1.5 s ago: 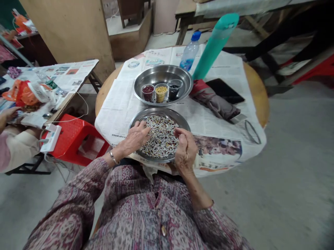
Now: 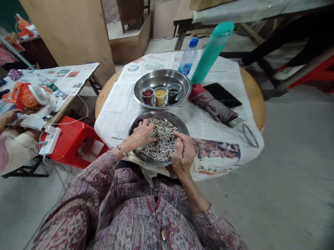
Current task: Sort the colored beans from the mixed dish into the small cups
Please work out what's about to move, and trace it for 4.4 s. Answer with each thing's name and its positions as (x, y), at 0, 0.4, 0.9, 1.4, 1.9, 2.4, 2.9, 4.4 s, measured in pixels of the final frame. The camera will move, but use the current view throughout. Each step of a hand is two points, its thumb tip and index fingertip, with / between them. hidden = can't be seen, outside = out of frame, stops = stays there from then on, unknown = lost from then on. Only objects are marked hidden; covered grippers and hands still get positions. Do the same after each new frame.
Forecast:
left hand: (155, 139)/(154, 127) (167, 144)/(173, 140) (149, 141)/(151, 142) (141, 144)/(140, 149) (139, 145)/(141, 147) (139, 143)/(141, 146) (138, 144)/(141, 146) (139, 143)/(141, 143)
right hand: (179, 140)/(173, 134) (180, 140)/(173, 135) (172, 139)/(168, 135) (154, 156)/(153, 158) (147, 137)/(148, 131) (156, 140)/(154, 143) (149, 93)/(148, 94) (146, 145)/(146, 147)

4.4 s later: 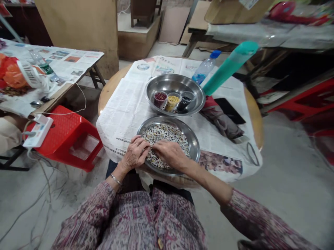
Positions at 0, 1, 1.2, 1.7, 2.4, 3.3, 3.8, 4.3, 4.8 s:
left hand: (149, 148)/(151, 149) (150, 148)/(150, 150) (150, 147)/(149, 150) (150, 147)/(149, 150) (150, 148)/(149, 153) (158, 148)/(162, 150) (157, 139)/(160, 142) (163, 142)/(167, 145) (158, 141)/(163, 142)
right hand: (155, 150)/(153, 152) (172, 155)/(172, 144) (164, 144)/(160, 143) (159, 139)/(157, 134) (175, 140)/(173, 137) (169, 151)/(164, 150) (179, 148)/(171, 147) (178, 150)/(170, 148) (176, 149)/(168, 147)

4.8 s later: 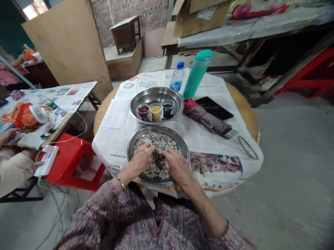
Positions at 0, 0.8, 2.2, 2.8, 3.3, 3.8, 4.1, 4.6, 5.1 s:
left hand: (149, 152)/(155, 152) (159, 123)/(159, 124) (154, 158)/(155, 150) (149, 164)/(154, 164) (154, 146)/(157, 141) (150, 158)/(155, 159) (151, 146)/(151, 142) (147, 167)/(149, 163) (146, 162)/(147, 160)
right hand: (167, 158)/(159, 157) (163, 157)/(159, 154) (165, 158)/(160, 158) (161, 165)/(156, 162) (162, 146)/(158, 144) (161, 161)/(156, 160) (162, 148)/(161, 143) (167, 164)/(166, 157) (154, 152)/(154, 146)

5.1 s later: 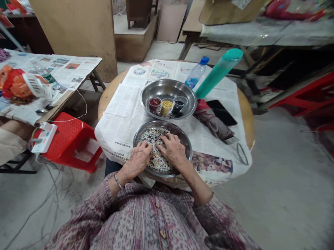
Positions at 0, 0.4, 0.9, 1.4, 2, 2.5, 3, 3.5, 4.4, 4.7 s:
left hand: (150, 154)/(152, 152) (150, 155)/(152, 152) (155, 150)/(160, 147) (148, 157)/(154, 155) (156, 144)/(160, 139) (149, 149)/(154, 149) (156, 142)/(161, 143) (169, 159)/(173, 162) (149, 147)/(152, 148) (149, 147)/(152, 147)
right hand: (159, 145)/(159, 139) (167, 147)/(162, 143) (161, 148)/(157, 148) (174, 155)/(168, 150) (163, 143)/(160, 142) (163, 164)/(159, 166) (170, 149)/(165, 146) (181, 145)/(173, 139) (158, 149)/(154, 147) (153, 143)/(149, 139)

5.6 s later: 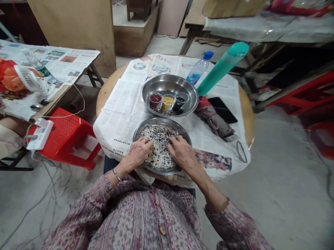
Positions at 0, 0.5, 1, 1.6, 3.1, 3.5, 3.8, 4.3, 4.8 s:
black bean: hidden hidden (177, 115) (179, 100) hidden hidden hidden hidden hidden
left hand: (148, 146)/(152, 147) (149, 145)/(153, 146) (150, 146)/(151, 148) (151, 147)/(151, 149) (143, 142)/(150, 141) (151, 149)/(152, 138) (151, 148)/(154, 145) (155, 152)/(160, 131) (164, 152)/(168, 152)
right hand: (168, 144)/(166, 140) (161, 138)/(156, 138) (178, 116)/(175, 115) (181, 100)/(179, 99) (147, 141)/(146, 139) (166, 140)/(164, 136) (161, 145)/(158, 141) (172, 149)/(166, 143) (178, 152)/(171, 143)

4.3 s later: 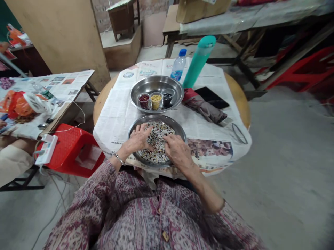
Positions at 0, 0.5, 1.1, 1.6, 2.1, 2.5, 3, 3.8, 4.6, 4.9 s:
left hand: (152, 149)/(153, 128) (160, 148)/(164, 147) (149, 132)/(153, 133) (158, 154)/(155, 150) (148, 144)/(151, 144) (165, 143)/(169, 141) (155, 148)/(157, 141) (152, 147)/(149, 135) (154, 137)/(157, 138) (150, 148)/(151, 149)
right hand: (167, 143)/(160, 139) (172, 145)/(164, 137) (172, 145)/(164, 137) (171, 145)/(164, 139) (171, 145)/(164, 139) (172, 142)/(166, 135) (169, 143)/(164, 136) (170, 143)/(164, 136) (172, 142)/(166, 135) (166, 143)/(163, 138)

